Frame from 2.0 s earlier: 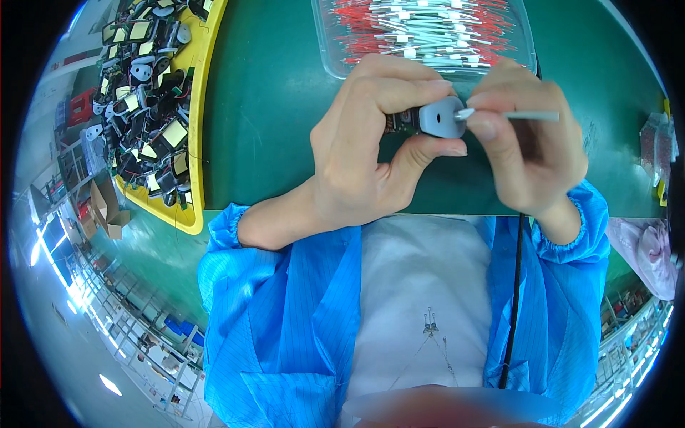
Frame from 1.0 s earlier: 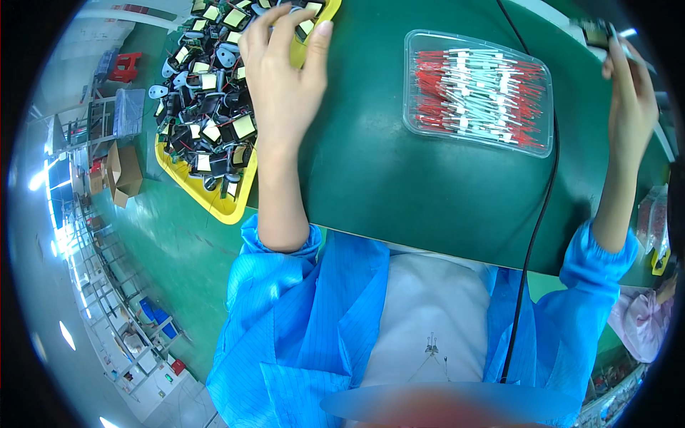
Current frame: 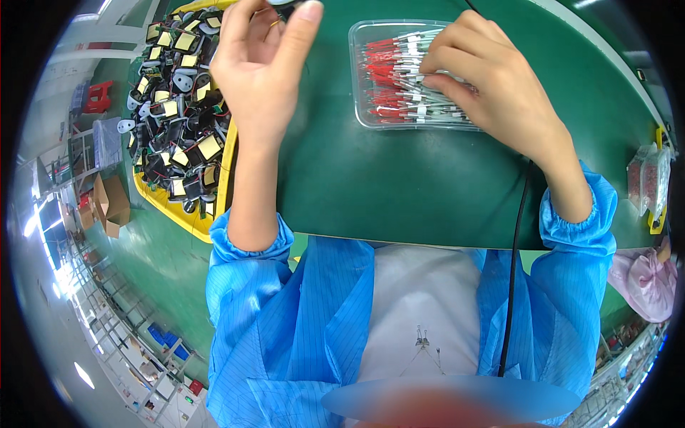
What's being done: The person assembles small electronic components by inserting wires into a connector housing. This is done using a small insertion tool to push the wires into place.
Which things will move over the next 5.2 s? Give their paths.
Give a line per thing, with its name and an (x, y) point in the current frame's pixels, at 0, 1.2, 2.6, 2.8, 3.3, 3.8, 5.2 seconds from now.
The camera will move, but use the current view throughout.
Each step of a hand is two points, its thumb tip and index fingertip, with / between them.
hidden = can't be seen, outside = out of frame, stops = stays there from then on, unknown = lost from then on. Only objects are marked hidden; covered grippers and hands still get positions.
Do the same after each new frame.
black housing with grey cap: (280, 5) (433, 126) (418, 193) (417, 189) (417, 185) (403, 158) (450, 165)
white stem with red wires: hidden (546, 164) (506, 173) (507, 171) (503, 162) (559, 171) (528, 200)
left hand: (296, 5)/outside (444, 164)/(446, 94) (452, 205)/(458, 203) (455, 204)/(457, 203) (451, 196)/(454, 199) (446, 172)/(450, 170) (457, 208)/(468, 139)
right hand: (430, 76)/(426, 63) (564, 188)/(554, 145) (541, 151)/(508, 141) (549, 149)/(511, 141) (537, 161)/(504, 131) (585, 192)/(574, 152) (530, 216)/(546, 203)

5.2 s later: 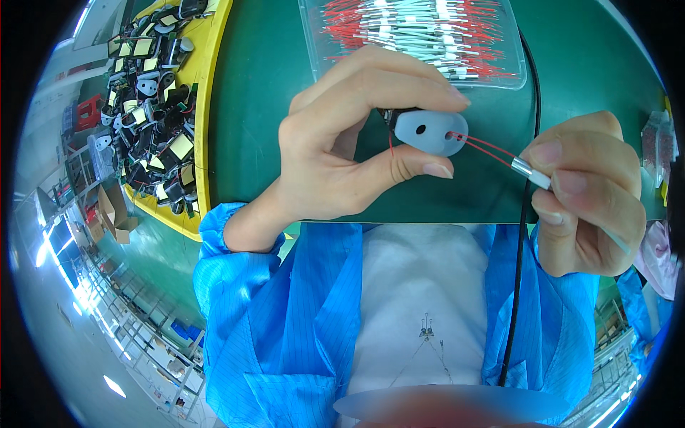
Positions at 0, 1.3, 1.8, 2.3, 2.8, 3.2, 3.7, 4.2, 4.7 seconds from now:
white stem with red wires: (532, 173) (513, 169) (516, 159) (507, 178) (503, 186) (502, 177) (493, 159) (499, 142) (488, 156)
left hand: (441, 184)/(445, 96) (441, 176)/(439, 88) (438, 183)/(441, 97) (438, 203)/(444, 108) (436, 200)/(443, 97) (444, 210)/(448, 101) (446, 199)/(450, 86) (444, 178)/(434, 98) (450, 171)/(424, 97)
right hand: (536, 194)/(556, 179) (519, 186)/(533, 179) (523, 185)/(547, 155) (503, 194)/(519, 186) (507, 200)/(525, 198) (503, 196)/(521, 195) (479, 162)/(498, 144) (471, 143)/(479, 119) (459, 141)/(468, 126)

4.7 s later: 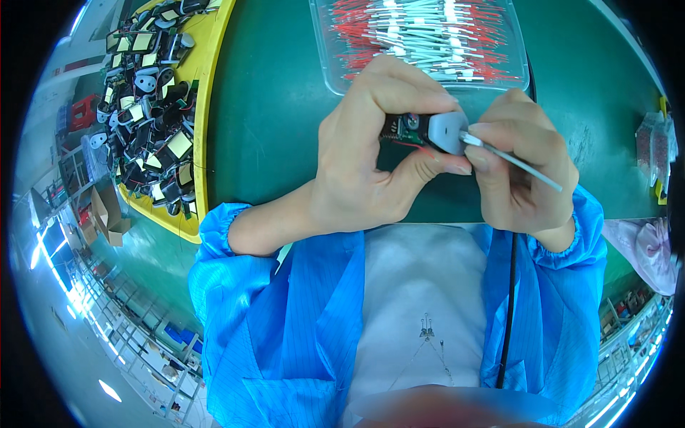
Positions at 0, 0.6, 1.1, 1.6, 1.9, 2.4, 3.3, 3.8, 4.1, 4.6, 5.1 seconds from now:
black housing with grey cap: (430, 131) (436, 114) (433, 121) (435, 117) (443, 100) hidden hidden hidden hidden hidden hidden
white stem with red wires: (501, 156) (505, 114) (505, 131) (504, 116) (510, 96) hidden hidden hidden hidden hidden hidden
black housing with grey cap: hidden hidden hidden hidden hidden hidden (201, 4) (149, 20) (328, 14) (355, 54) (418, 157)
white stem with red wires: hidden hidden hidden hidden hidden hidden hidden (439, 18) (548, 60) (547, 94) (499, 160)
left hand: (461, 171)/(440, 97) (463, 156)/(442, 85) (464, 156)/(441, 93) (470, 156)/(444, 89) (458, 139)/(440, 55) outside outside/(188, 8) outside (356, 33)/outside (386, 74)/(393, 22) (463, 183)/(465, 169)
right hand: (472, 142)/(484, 127) (484, 129)/(489, 98) (477, 128)/(488, 109) (482, 126)/(487, 99) (467, 150)/(472, 75) unknown

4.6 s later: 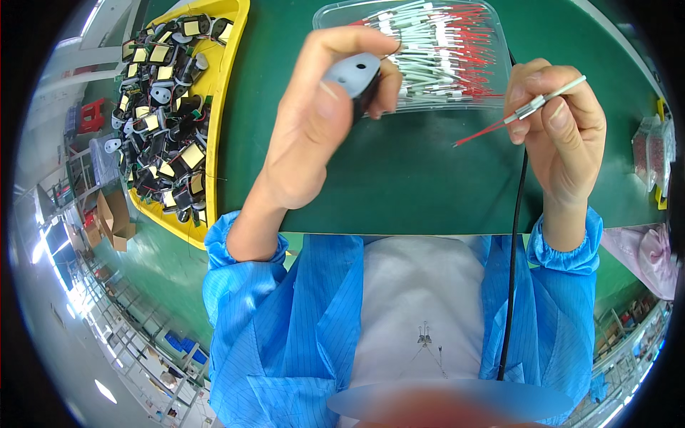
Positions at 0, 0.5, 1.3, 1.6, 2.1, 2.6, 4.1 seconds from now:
black housing with grey cap: (354, 81) (410, 170) (379, 131) (395, 145) (403, 153) (398, 161) (418, 133)
white stem with red wires: (527, 109) (481, 171) (503, 125) (490, 132) (491, 137) (488, 144) (511, 184)
left hand: (379, 99)/(387, 52) (451, 194)/(452, 180) (420, 137)/(417, 127) (433, 149)/(437, 135) (440, 164)/(440, 144) (437, 172)/(433, 155) (436, 178)/(419, 98)
right hand: (560, 111)/(524, 76) (509, 165)/(481, 148) (532, 108)/(496, 94) (517, 106)/(478, 106) (537, 108)/(480, 96) (510, 143)/(495, 103) (496, 224)/(528, 183)

